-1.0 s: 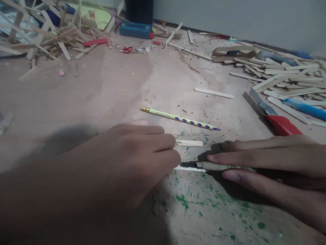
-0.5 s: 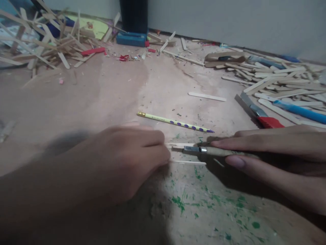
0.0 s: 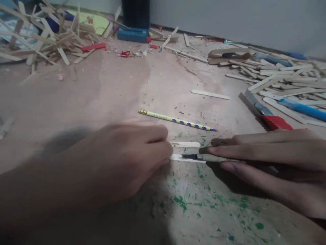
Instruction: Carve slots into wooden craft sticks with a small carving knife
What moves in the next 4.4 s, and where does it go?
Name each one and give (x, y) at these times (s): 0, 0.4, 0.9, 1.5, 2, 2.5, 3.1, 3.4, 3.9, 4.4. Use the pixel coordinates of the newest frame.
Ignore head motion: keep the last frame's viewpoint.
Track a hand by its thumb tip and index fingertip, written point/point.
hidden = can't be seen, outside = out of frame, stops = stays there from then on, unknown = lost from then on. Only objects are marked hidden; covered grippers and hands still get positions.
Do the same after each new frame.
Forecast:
small wooden-handled carving knife: (214, 158) (209, 158) (210, 159) (208, 160) (209, 161) (209, 161) (205, 162) (208, 162) stops
left hand: (159, 148)/(160, 165) (154, 146)/(161, 168) (152, 149)/(161, 169) (151, 146)/(158, 169) (156, 145)/(158, 170) (153, 148)/(159, 168) (159, 145)/(159, 168) (164, 144)/(161, 166) (154, 147)/(160, 168) (152, 149)/(158, 170)
right hand: (222, 173)/(206, 158) (225, 196)/(212, 167) (233, 204)/(217, 172) (222, 165)/(198, 158) (222, 165)/(198, 158) (221, 166)/(199, 158) (216, 166)/(198, 158) (219, 166)/(198, 158) stops

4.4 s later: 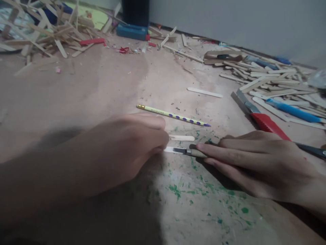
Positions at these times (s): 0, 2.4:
left hand: (148, 142)/(153, 162) (174, 154)/(178, 154)
right hand: (211, 157)/(193, 151) (204, 163)/(190, 146)

